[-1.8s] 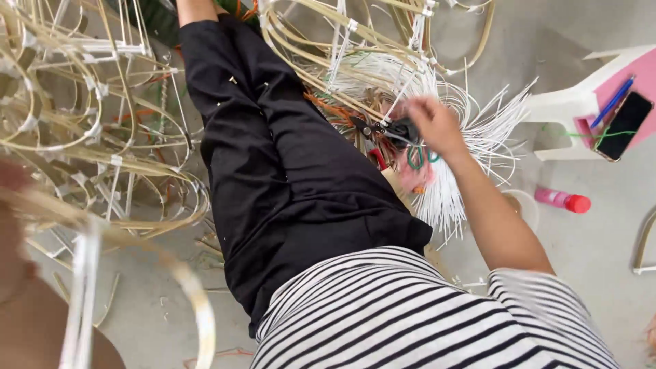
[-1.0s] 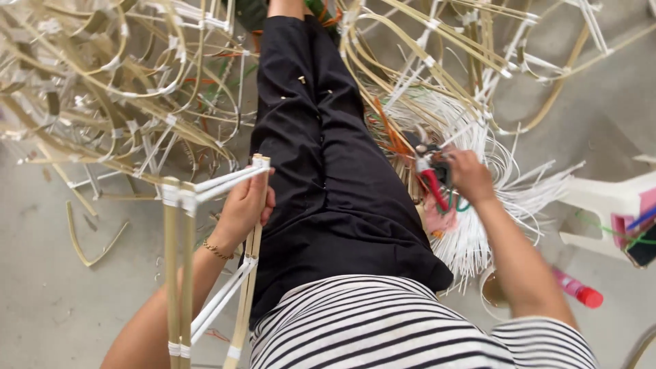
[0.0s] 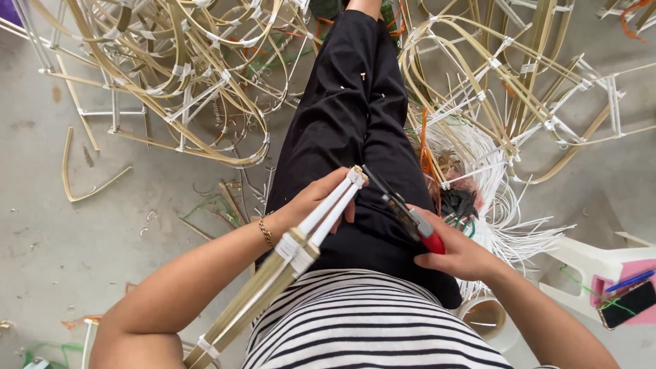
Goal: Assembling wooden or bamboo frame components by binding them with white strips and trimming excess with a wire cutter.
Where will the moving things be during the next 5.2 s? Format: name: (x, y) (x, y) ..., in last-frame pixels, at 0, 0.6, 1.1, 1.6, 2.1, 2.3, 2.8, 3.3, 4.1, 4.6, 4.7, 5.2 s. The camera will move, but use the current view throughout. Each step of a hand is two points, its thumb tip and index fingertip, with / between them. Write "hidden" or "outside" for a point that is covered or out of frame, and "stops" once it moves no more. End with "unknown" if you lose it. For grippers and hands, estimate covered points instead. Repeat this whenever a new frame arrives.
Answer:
U-shaped bamboo frame with white crossbars: (282, 266) (289, 288) (308, 292) (329, 221) (314, 264) (318, 269) (316, 280) (321, 280) (161, 114) outside stops
red-handled pruning shears: (410, 217) (403, 221) (402, 192) (470, 135) (444, 193) (441, 202) (407, 213) (408, 214) (451, 162) hidden hidden hidden
left hand: (351, 192)/(366, 183) (362, 202)/(367, 217) (363, 193)/(370, 201) (349, 154)/(366, 102) (376, 179)/(386, 187) (376, 178)/(388, 185) (369, 183)/(371, 194) (366, 184)/(377, 179) outside (315, 158)/(311, 134) (335, 188)/(330, 158) (236, 35)/(247, 2)
right hand: (419, 261)/(407, 211) (414, 263)/(397, 203) (396, 224)/(396, 201) (429, 181)/(432, 145) (435, 239)/(429, 203) (430, 247)/(424, 223) (412, 254)/(402, 227) (416, 256)/(408, 195) (434, 195)/(446, 166) (451, 160)/(461, 146) (476, 128)/(495, 108) (490, 136)/(499, 130)

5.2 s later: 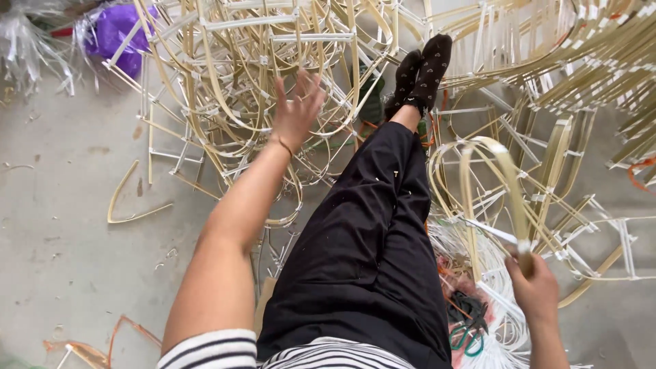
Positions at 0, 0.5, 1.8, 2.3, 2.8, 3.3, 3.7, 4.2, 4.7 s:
U-shaped bamboo frame with white crossbars: (497, 215) (464, 231) (475, 221) (437, 272) (464, 298) (441, 213) (433, 222) (507, 224) (523, 278)
tangled heap of bamboo frames: (261, 97) (286, 77) (261, 63) (237, 106) stops
left hand: (308, 110)/(327, 90) (355, 116)/(369, 98) (316, 127)/(315, 127) (360, 174)/(377, 197) (390, 217)/(395, 189) (374, 191)/(385, 178) (372, 218)/(383, 215) (370, 244)/(370, 220) (391, 300)/(393, 272)
right hand: (509, 260)/(517, 257) (488, 287)/(498, 283) (483, 288)/(484, 279) (487, 323)/(482, 300) (519, 356)/(473, 348) (428, 334)/(425, 304) (430, 340)/(424, 326) (488, 286)/(499, 252) (477, 269)/(472, 254)

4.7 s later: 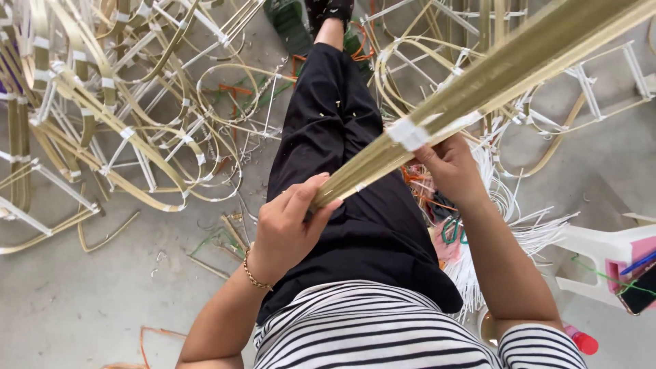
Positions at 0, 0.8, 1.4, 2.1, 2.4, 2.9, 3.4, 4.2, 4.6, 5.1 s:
U-shaped bamboo frame with white crossbars: (430, 123) (351, 121) (353, 122) (339, 182) (341, 183) (342, 180) (350, 101) (355, 138) (353, 147) (348, 155)
left hand: (336, 201)/(324, 175) (277, 151)/(284, 129) (269, 145)/(287, 131) (342, 227)/(336, 227) (344, 230)/(332, 230) (346, 228)/(337, 227) (260, 103)/(281, 142) (280, 89)/(289, 59) (275, 99)/(284, 81) (252, 105)/(268, 89)
right hand: (415, 145)/(409, 135) (391, 195)/(387, 168) (390, 198)/(386, 170) (363, 225)/(359, 205) (353, 233)/(352, 227) (350, 231)/(354, 226) (436, 132)/(429, 106) (416, 125)/(405, 102) (413, 137)/(402, 117) (404, 171)/(403, 143)

